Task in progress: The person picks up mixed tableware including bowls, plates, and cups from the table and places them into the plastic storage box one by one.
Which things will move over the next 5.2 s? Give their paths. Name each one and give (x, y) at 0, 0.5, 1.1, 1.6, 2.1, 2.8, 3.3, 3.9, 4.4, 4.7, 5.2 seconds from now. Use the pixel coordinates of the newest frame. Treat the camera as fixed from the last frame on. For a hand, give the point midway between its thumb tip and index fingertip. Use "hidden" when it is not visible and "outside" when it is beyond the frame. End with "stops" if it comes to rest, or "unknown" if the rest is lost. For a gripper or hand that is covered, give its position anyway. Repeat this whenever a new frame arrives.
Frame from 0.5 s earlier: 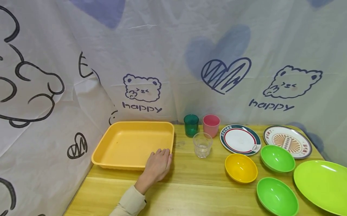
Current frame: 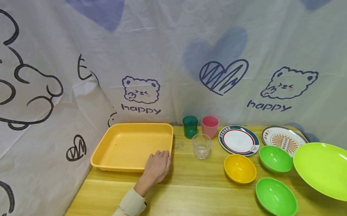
lime green plate: hidden hidden (289, 157) (276, 152) (262, 150) (240, 148) (229, 148) (215, 148) (205, 146) (203, 145) (196, 146)
left hand: (168, 157) (168, 156) (169, 156) (168, 156) (169, 156) (169, 156) (169, 156) (169, 155) (169, 155) (170, 150) (176, 138)

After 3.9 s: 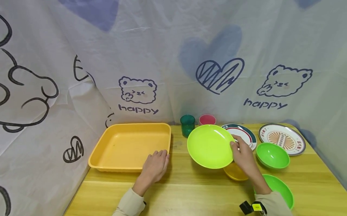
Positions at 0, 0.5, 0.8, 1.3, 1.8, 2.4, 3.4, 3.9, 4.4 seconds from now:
lime green plate: (212, 146) (202, 144) (200, 144) (194, 145) (187, 144) (165, 138) (134, 141) (126, 143) (124, 144)
left hand: (167, 155) (167, 155) (168, 150) (174, 137) (169, 137) (149, 133) (120, 137) (112, 140) (112, 143)
right hand: (228, 136) (219, 135) (216, 135) (210, 135) (203, 133) (213, 132) (259, 122) (277, 126) (284, 133)

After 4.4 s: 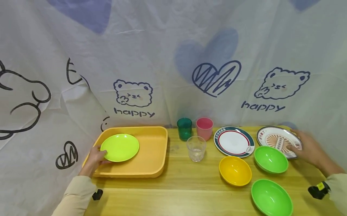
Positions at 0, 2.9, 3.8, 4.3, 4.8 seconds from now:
white plate with orange sunburst pattern: (280, 142) hidden (284, 139) (273, 143) (257, 145)
left hand: (107, 146) (115, 135) (127, 131) (135, 133) (140, 135)

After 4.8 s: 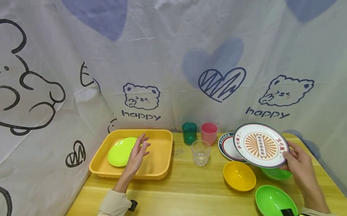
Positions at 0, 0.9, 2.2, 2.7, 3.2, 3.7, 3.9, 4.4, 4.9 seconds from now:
white plate with orange sunburst pattern: (261, 146) (239, 146) (225, 143) (218, 146) (209, 150) (205, 151) (204, 150) (192, 147) (167, 143)
left hand: (146, 136) (160, 135) (179, 133) (186, 135) (189, 138) (187, 140) (186, 140) (176, 138) (155, 134)
right hand: (280, 145) (257, 142) (243, 137) (236, 138) (226, 140) (222, 141) (221, 141) (223, 138) (230, 130)

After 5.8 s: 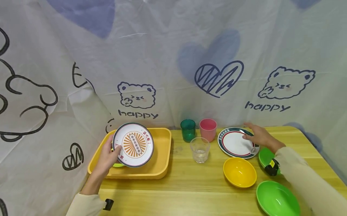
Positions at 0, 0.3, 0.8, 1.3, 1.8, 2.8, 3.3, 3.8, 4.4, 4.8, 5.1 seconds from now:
white plate with orange sunburst pattern: (133, 145) (124, 142) (117, 142) (116, 146) (119, 147) (124, 151) stops
white plate with teal and red rim: (239, 143) (239, 143) (239, 143) (239, 143) (238, 139) (238, 141) (240, 138) (247, 138) (257, 137) (262, 134) (268, 132)
left hand: (121, 136) (113, 134) (108, 134) (106, 138) (107, 142) (114, 150) (116, 152) (112, 147) (112, 140) (115, 134) (119, 132)
right hand: (238, 129) (240, 133) (244, 135) (247, 138) (247, 138) (248, 138) (250, 133) unknown

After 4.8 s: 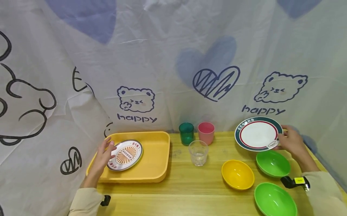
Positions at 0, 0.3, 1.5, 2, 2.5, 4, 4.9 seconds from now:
white plate with teal and red rim: (259, 134) (263, 131) (265, 130) (260, 130) (255, 130) (233, 140) (219, 151)
left hand: (114, 137) (118, 135) (136, 130) (148, 129) (159, 130) (194, 141) (197, 142)
right hand: (273, 129) (280, 129) (283, 131) (277, 132) (273, 132) (252, 134) (234, 140)

